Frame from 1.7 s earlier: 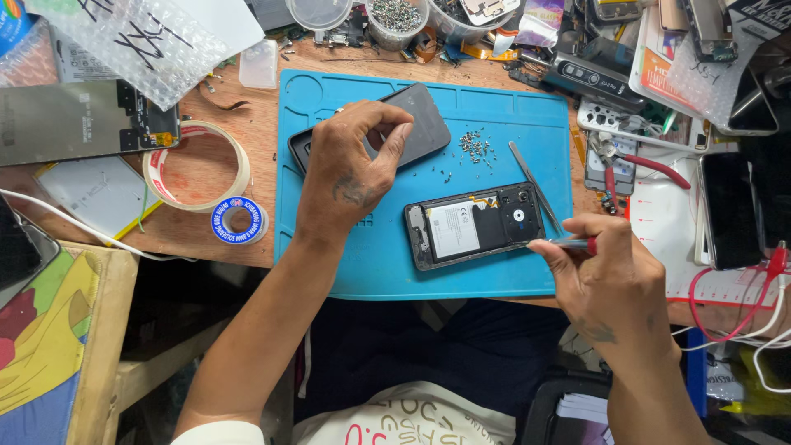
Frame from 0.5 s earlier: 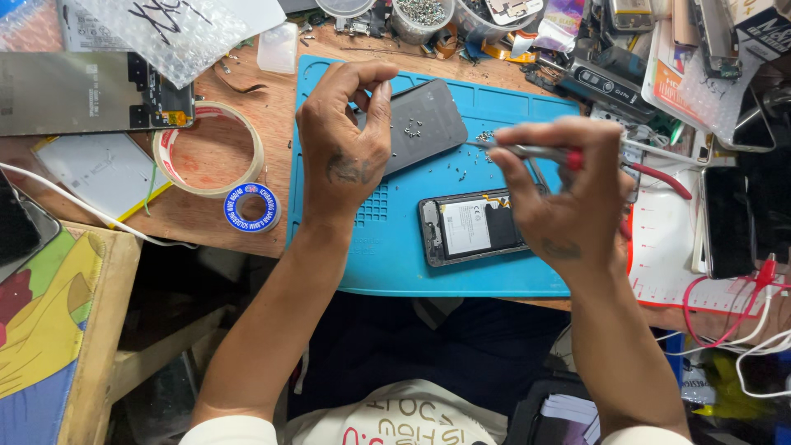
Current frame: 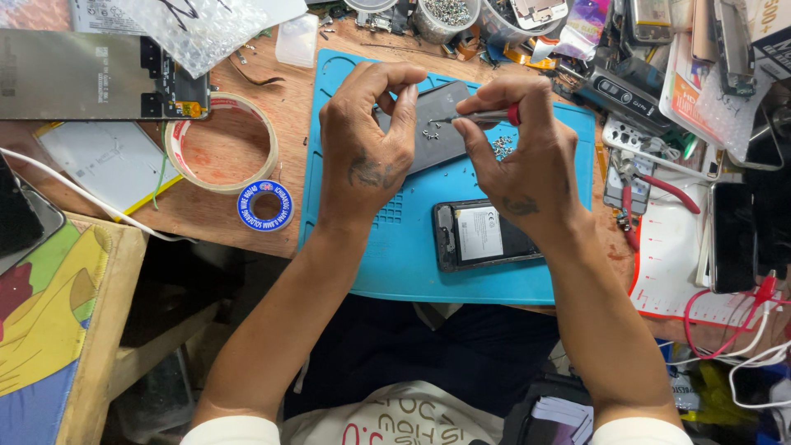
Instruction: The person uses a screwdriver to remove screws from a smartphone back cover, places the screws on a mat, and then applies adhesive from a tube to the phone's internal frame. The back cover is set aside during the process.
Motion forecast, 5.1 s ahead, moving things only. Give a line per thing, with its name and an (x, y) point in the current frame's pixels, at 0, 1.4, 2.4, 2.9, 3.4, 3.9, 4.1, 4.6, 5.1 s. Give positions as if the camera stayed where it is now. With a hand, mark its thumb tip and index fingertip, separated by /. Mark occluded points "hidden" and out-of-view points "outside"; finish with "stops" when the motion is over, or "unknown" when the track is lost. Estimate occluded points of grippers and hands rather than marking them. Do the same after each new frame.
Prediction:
silver precision screwdriver with red cap: (480, 117) (556, 126) (561, 132) (565, 145) (562, 144) (598, 168) (651, 206) (624, 229) (617, 225)
left hand: (411, 88)/(419, 74) (459, 136)/(461, 131) (462, 137)/(463, 134) (456, 148)/(466, 138) (465, 148)/(466, 138) (464, 143)/(467, 122) (462, 142)/(464, 127) (462, 136)/(463, 131) (464, 135)/(462, 130)
right hand: (461, 122)/(492, 96) (532, 123)/(588, 107) (538, 126)/(599, 113) (542, 142)/(610, 125) (539, 141)/(604, 126) (577, 166)/(646, 152) (617, 198)/(682, 187) (601, 223)/(650, 215) (592, 221)/(637, 208)

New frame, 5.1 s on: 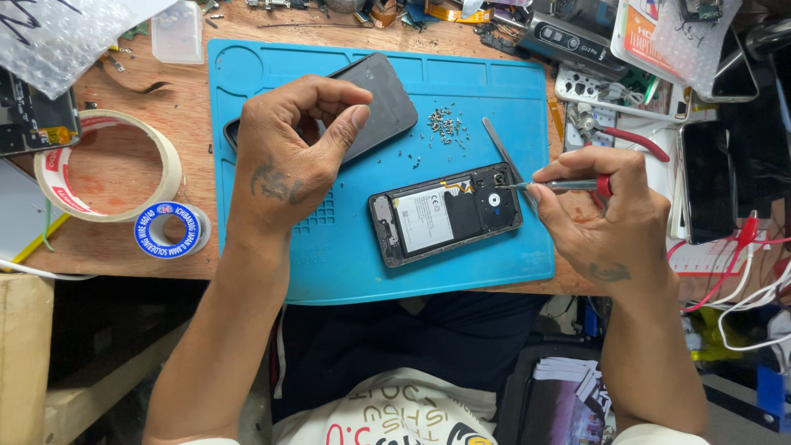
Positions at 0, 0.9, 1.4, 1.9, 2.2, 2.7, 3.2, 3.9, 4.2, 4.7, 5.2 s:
silver precision screwdriver with red cap: (559, 185) (547, 176) (542, 182) (410, 147) (375, 142) (470, 101) (478, 101) (474, 110) (508, 114) (570, 167) (564, 165)
left hand: (368, 110)/(366, 104) (363, 105)/(363, 101) (340, 87)/(344, 86) (300, 66)/(304, 59) (303, 64)/(307, 55) (363, 112)/(371, 104) (384, 136)/(381, 121) (384, 139)/(381, 131) (389, 147)/(389, 98) (383, 123)/(385, 102) (379, 119)/(381, 101)
right hand: (534, 184)/(576, 164) (524, 170)/(564, 161) (516, 185)/(561, 156) (392, 155)/(427, 132) (357, 150)/(380, 121) (450, 101)/(506, 75) (463, 100)/(517, 68) (447, 113)/(507, 73) (481, 116)/(549, 88) (543, 161)/(595, 149) (535, 163)/(582, 146)

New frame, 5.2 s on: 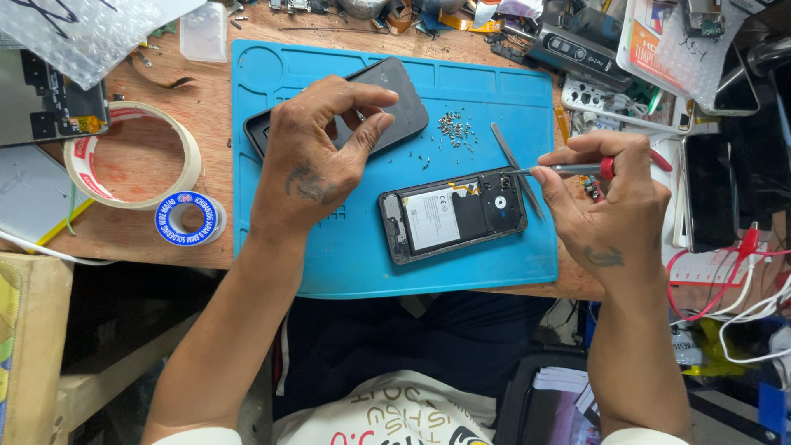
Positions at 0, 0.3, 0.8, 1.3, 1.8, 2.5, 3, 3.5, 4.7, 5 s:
silver precision screwdriver with red cap: (566, 169) (554, 164) (559, 157) (552, 160) (553, 159) (549, 163) (455, 119) (379, 110) (410, 100) (407, 103)
left hand: (391, 120)/(393, 103) (389, 119)/(392, 102) (386, 115)/(388, 100) (383, 112)/(385, 101) (379, 110)/(383, 98) (369, 97)/(374, 91) (324, 74)/(328, 53) (318, 70)/(322, 53) (321, 73)/(328, 58) (322, 73)/(329, 58)
right hand: (538, 167)/(584, 151) (527, 160)/(572, 138) (555, 153)/(574, 141) (534, 145)/(566, 141) (538, 159)/(573, 145) (518, 167)/(564, 144) (426, 122)/(474, 103) (359, 119)/(385, 95) (387, 104)/(423, 88) (386, 105)/(418, 87)

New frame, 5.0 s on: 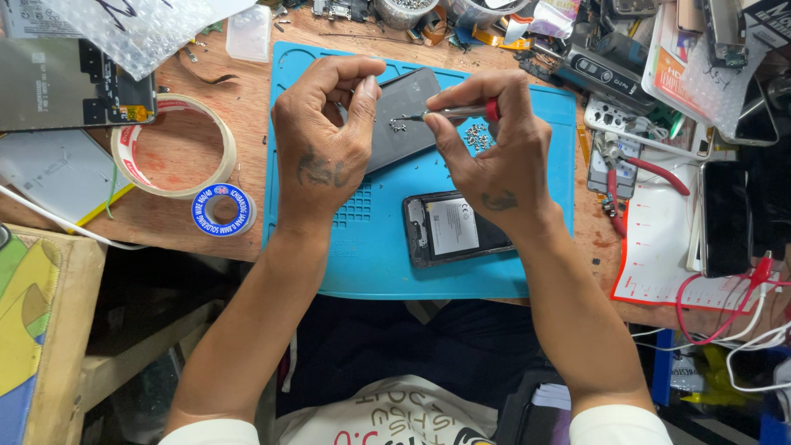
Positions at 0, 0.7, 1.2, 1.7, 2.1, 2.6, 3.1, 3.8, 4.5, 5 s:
silver precision screwdriver with red cap: (452, 114) (500, 109) (508, 116) (511, 118) (515, 117) (520, 125) (513, 127) (493, 121) (616, 224) (608, 201)
left hand: (373, 78)/(382, 65) (419, 128)/(410, 113) (419, 126)/(417, 121) (420, 127)/(418, 124) (420, 128)/(418, 120) (426, 131)/(427, 126) (425, 135)/(426, 132) (429, 141)/(425, 133) (415, 107)/(414, 132) (411, 108)/(412, 129)
right hand: (431, 114)/(466, 99) (480, 108)/(537, 86) (486, 112)/(543, 88) (488, 118)/(548, 93) (494, 117)/(555, 92) (501, 124)/(562, 103) (495, 126)/(554, 103) (498, 118)/(528, 91) (594, 213)/(644, 214) (583, 194)/(628, 191)

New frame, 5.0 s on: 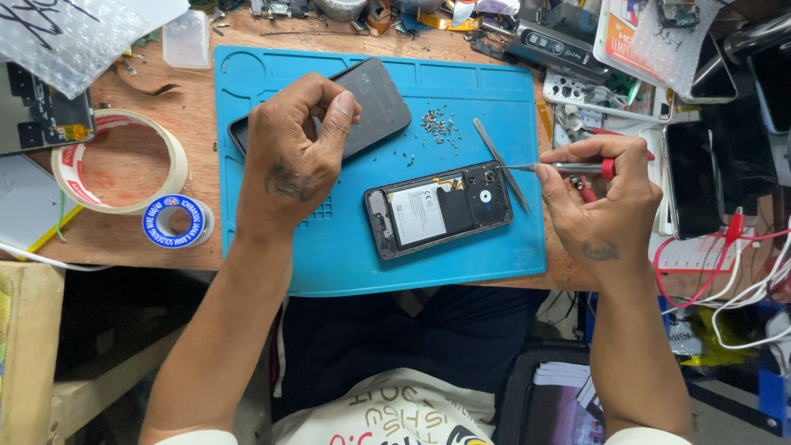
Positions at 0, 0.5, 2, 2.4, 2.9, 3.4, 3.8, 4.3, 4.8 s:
silver precision screwdriver with red cap: (564, 168) (545, 148) (548, 150) (550, 155) (550, 155) (572, 138) (473, 141) (477, 142) (486, 147)
left hand: (350, 94)/(356, 116) (357, 102)/(358, 112) (367, 110)/(367, 112) (368, 111)/(365, 114) (369, 113)/(368, 112) (385, 140)/(386, 125) (379, 148)/(385, 131) (390, 152)/(388, 139) (392, 162)/(390, 113)
right hand: (540, 164)/(581, 155) (534, 154)/(561, 124) (521, 160)/(565, 131) (530, 164)/(568, 142) (521, 160)/(570, 132) (536, 144)/(609, 109) (453, 151)/(515, 118) (455, 149)/(513, 112) (469, 157)/(526, 123)

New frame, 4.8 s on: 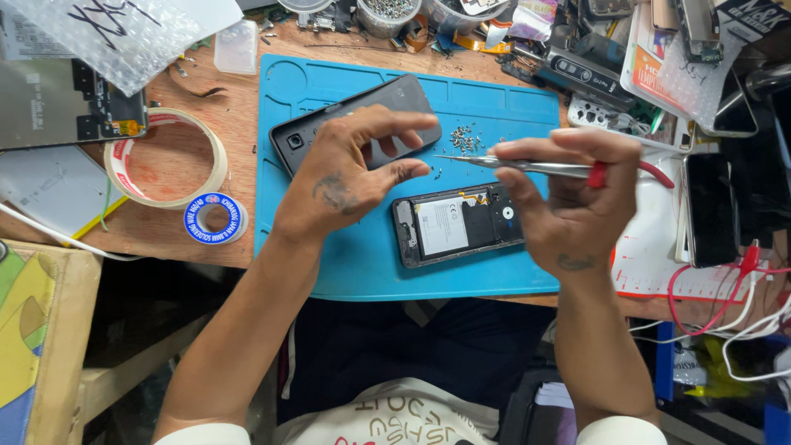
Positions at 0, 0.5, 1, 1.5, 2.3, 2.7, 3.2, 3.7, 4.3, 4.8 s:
silver precision screwdriver with red cap: (524, 167) (596, 207) (584, 205) (580, 202) (579, 200) (576, 201) (495, 136) (443, 127) (497, 123) (496, 128)
left hand: (430, 174)/(431, 128) (415, 128)/(417, 108) (411, 127)/(413, 110) (408, 125)/(412, 110) (399, 117)/(405, 107) (383, 101)/(389, 95) (363, 82)/(369, 72) (368, 88)/(371, 79) (414, 144)/(408, 118) (413, 144)/(410, 135)
right hand: (506, 175)/(566, 147) (574, 204)/(625, 178) (565, 205)/(607, 169) (565, 188)/(591, 181) (552, 190)/(591, 184) (550, 201)/(594, 186) (467, 139)/(514, 124) (426, 133)/(456, 110) (481, 125)/(528, 108) (483, 127)/(530, 109)

